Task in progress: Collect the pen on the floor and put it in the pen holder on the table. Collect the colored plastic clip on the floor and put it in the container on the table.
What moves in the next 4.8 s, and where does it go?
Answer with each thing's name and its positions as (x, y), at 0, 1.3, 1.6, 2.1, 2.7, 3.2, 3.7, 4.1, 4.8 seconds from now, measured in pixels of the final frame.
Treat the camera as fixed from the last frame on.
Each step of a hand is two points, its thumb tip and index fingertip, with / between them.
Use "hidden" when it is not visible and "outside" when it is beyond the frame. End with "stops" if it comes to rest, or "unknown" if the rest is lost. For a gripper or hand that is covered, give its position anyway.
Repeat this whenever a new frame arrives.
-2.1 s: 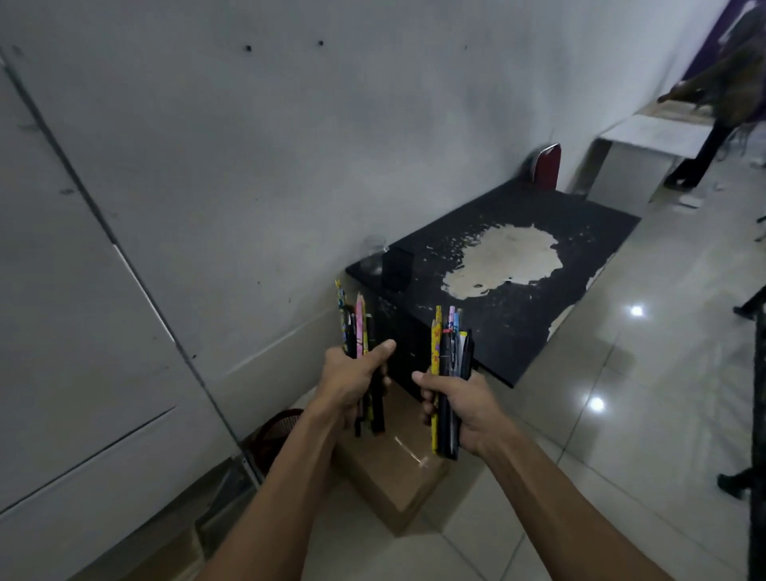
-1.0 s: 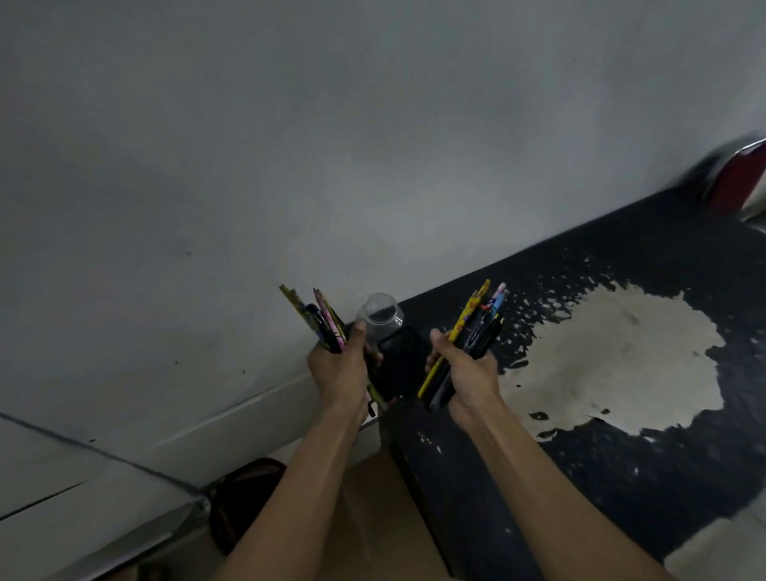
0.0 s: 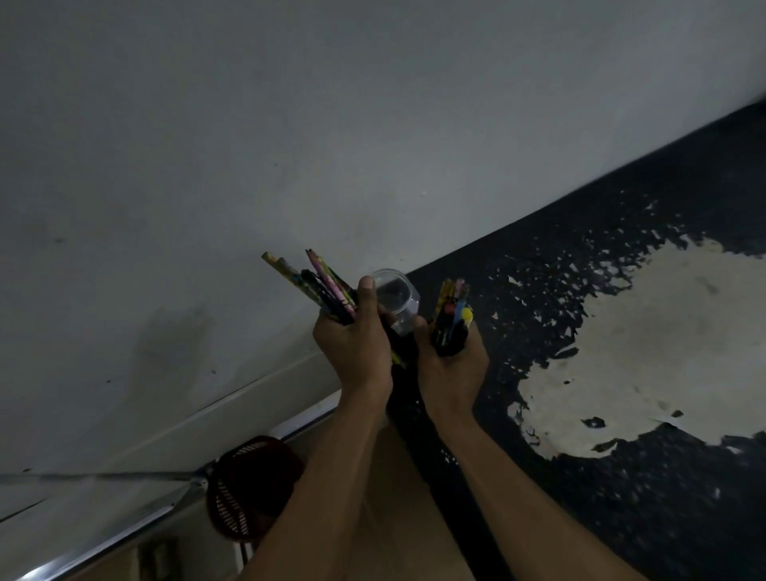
bundle of pens with a pink pencil: (333, 297) (399, 318) (402, 330) (415, 333) (417, 329) (417, 336) (427, 354) (427, 354) hidden
bundle of pens with a yellow pencil: (451, 319) (459, 324) (458, 323) (461, 324) (460, 321) (464, 326) (458, 347) (458, 347) hidden
left hand: (365, 280)/(358, 288) (427, 304)/(418, 308) (430, 311)/(415, 306) (448, 323)/(424, 314) (466, 326)/(423, 310) (479, 358)/(416, 313) (381, 397)/(385, 398) outside unknown
right hand: (420, 316)/(430, 328) (434, 327)/(434, 311) (433, 328)/(433, 312) (438, 329)/(432, 315) (444, 340)/(435, 314) (459, 367)/(477, 299) (487, 439)/(484, 417) outside unknown

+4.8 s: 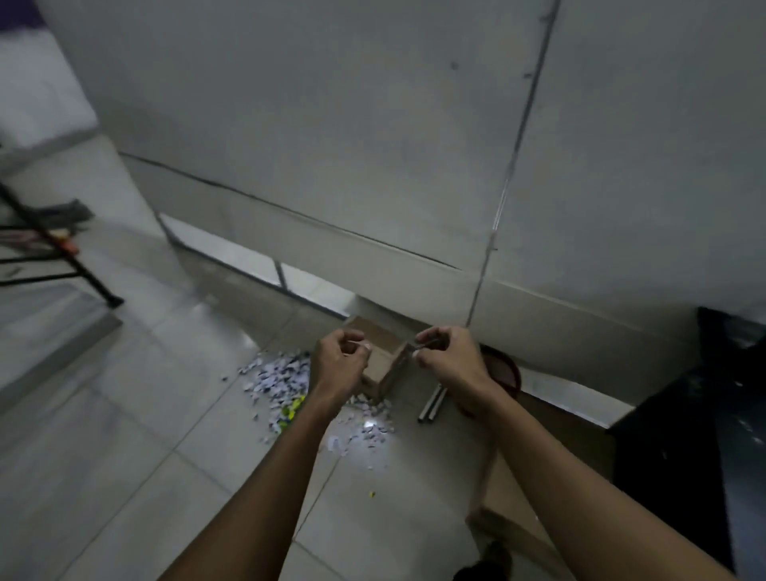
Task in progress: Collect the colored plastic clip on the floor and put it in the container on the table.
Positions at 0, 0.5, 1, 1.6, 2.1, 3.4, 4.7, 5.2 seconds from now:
left hand: (368, 345)/(367, 339) (227, 349)/(225, 347) (190, 302)/(188, 301) (203, 275)/(206, 273) (204, 322)/(207, 320) (284, 477)/(285, 476) (271, 403)/(272, 401) (273, 414)/(266, 419)
right hand: (415, 355)/(414, 344) (269, 344)/(263, 335) (227, 295)/(223, 289) (223, 283)/(220, 276) (216, 332)/(215, 325) (304, 448)/(313, 446) (286, 428)/(283, 429) (272, 432)/(284, 423)

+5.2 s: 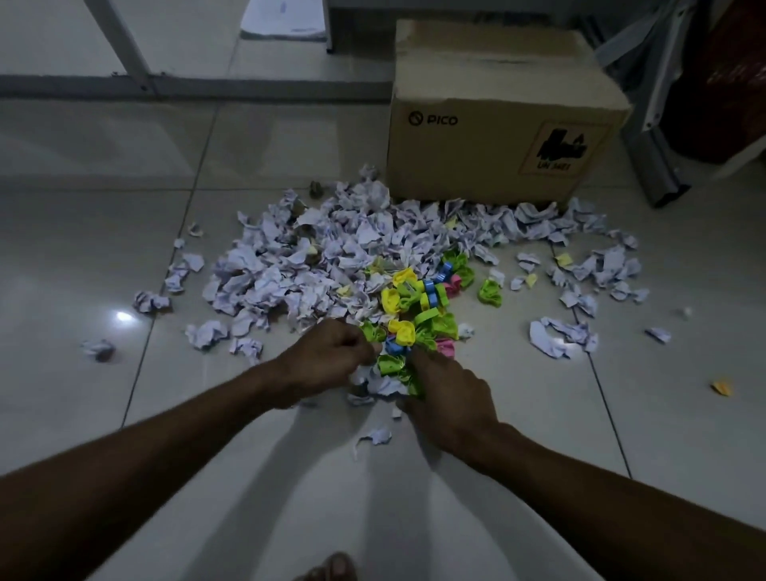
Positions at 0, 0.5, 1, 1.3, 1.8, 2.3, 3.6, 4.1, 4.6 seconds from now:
blue plastic clip: hidden (370, 337) (423, 351) (456, 360) (475, 358) hidden hidden hidden hidden
green plastic clip: hidden (453, 386) (464, 384) (471, 382) (483, 379) hidden hidden hidden hidden
bunch of yellow, blue and green clips: (401, 335) (401, 335) (401, 335) (401, 335) (474, 366) hidden (484, 362) (479, 369) (472, 367)
left hand: (378, 343)/(365, 367) (378, 315)/(390, 316) (470, 353)/(472, 324) (393, 322)/(390, 311) (406, 332)/(405, 320) (475, 360)/(474, 350) (501, 377)/(495, 361) (412, 313)/(395, 293) (475, 364)/(472, 330)
right hand: (396, 393)/(407, 353) (440, 355)/(429, 347) (463, 310)/(429, 320) (437, 324)/(433, 333) (474, 327)/(456, 331) (473, 321)/(441, 326) (499, 331)/(475, 322) (480, 328)/(470, 335) (478, 330)/(444, 324)

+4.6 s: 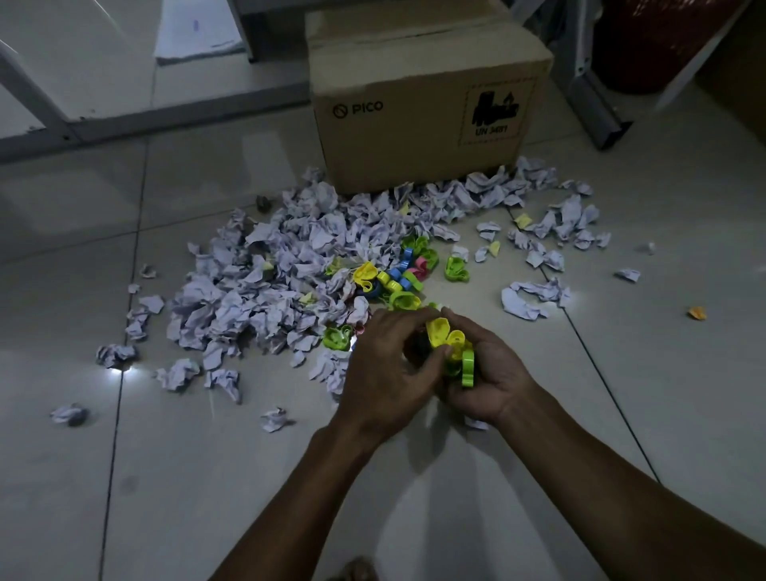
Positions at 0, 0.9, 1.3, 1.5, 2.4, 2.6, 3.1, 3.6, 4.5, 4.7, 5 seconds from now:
bunch of yellow, blue and green clips: (454, 347) (437, 363) (435, 367) (432, 368) (434, 371) (439, 365) (455, 354) (463, 349) (477, 348) stops
bunch of green, yellow and blue clips: (337, 339) (375, 343) (338, 342) (343, 336) (318, 346) (323, 344) (336, 338) (350, 331) (370, 278) (374, 267) (380, 251)
left hand: (446, 346)/(438, 313) (385, 343)/(372, 327) (310, 309)/(314, 353) (353, 330)/(336, 321) (308, 298)/(325, 335) (395, 335)/(349, 344) (385, 349)/(362, 315) (354, 298)/(380, 319) (390, 280)/(414, 244) (398, 283)/(414, 253) (399, 247)/(379, 257)
right hand: (440, 312)/(412, 312) (396, 350)/(403, 333) (394, 350)/(403, 336) (390, 352)/(401, 337) (395, 354)/(405, 339) (403, 344)/(410, 336) (424, 330)/(429, 336) (434, 321)/(432, 324) (450, 321)/(448, 325) (450, 318)/(447, 324) (444, 322)/(449, 319)

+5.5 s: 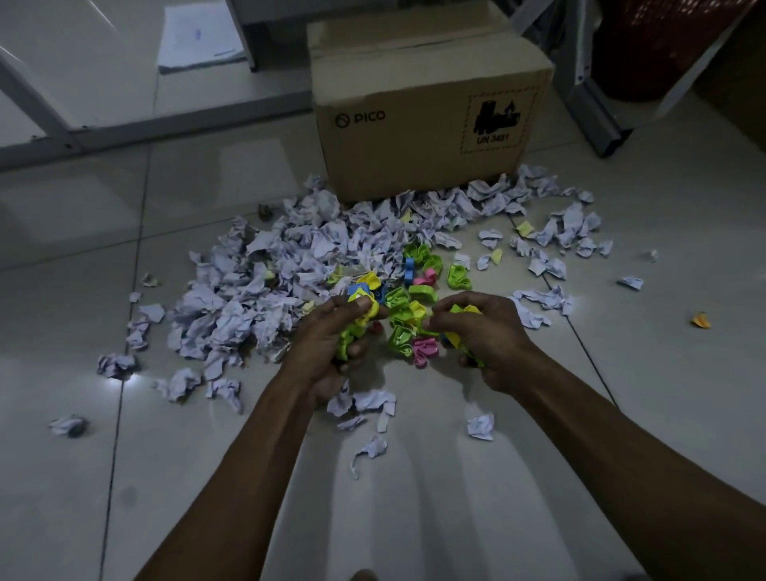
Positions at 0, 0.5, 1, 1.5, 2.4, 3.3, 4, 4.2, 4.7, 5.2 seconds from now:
bunch of yellow, blue and green clips: (462, 331) (430, 296) (416, 303) (460, 312) outside hidden hidden hidden hidden hidden
bunch of green, yellow and blue clips: (357, 319) (336, 334) (324, 334) (353, 321) outside hidden hidden hidden hidden hidden
lime green plastic clip: (421, 292) (434, 289) (446, 285) (459, 281) outside hidden hidden hidden hidden hidden
left hand: (370, 304)/(364, 310) (344, 305)/(359, 319) (332, 308)/(351, 319) (360, 292)/(382, 301) outside unknown
right hand: (421, 325)/(432, 315) (407, 312)/(409, 288) (414, 313)/(408, 299) (435, 294)/(439, 290) outside unknown

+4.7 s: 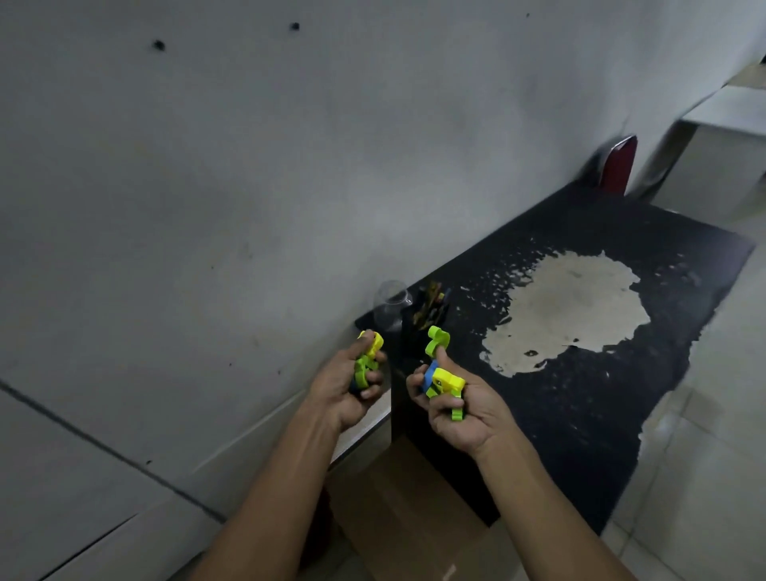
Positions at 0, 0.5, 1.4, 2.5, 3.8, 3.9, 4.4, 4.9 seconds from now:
bunch of yellow, blue and green clips: (444, 383) (431, 292) (431, 280) (433, 287) (413, 288) (416, 289) (424, 287) (429, 287)
bunch of green, yellow and blue clips: (367, 361) (381, 275) hidden hidden hidden hidden (392, 275) (392, 275)
lime green plastic clip: (437, 340) (429, 263) (432, 254) (434, 262) (404, 272) (403, 274) (389, 272) hidden
left hand: (377, 336)/(376, 347) (391, 271)/(384, 278) (413, 267)/(398, 271) (407, 250)/(405, 265) (421, 279)/(427, 275) (422, 277)/(424, 280) (394, 261)/(387, 270) (402, 287)/(396, 284)
right hand: (430, 350)/(421, 359) (428, 263)/(418, 278) (431, 255)/(425, 267) (429, 260)/(424, 273) (409, 268)/(401, 269) (410, 268)/(405, 268) (418, 267)/(415, 268) (426, 268)/(421, 269)

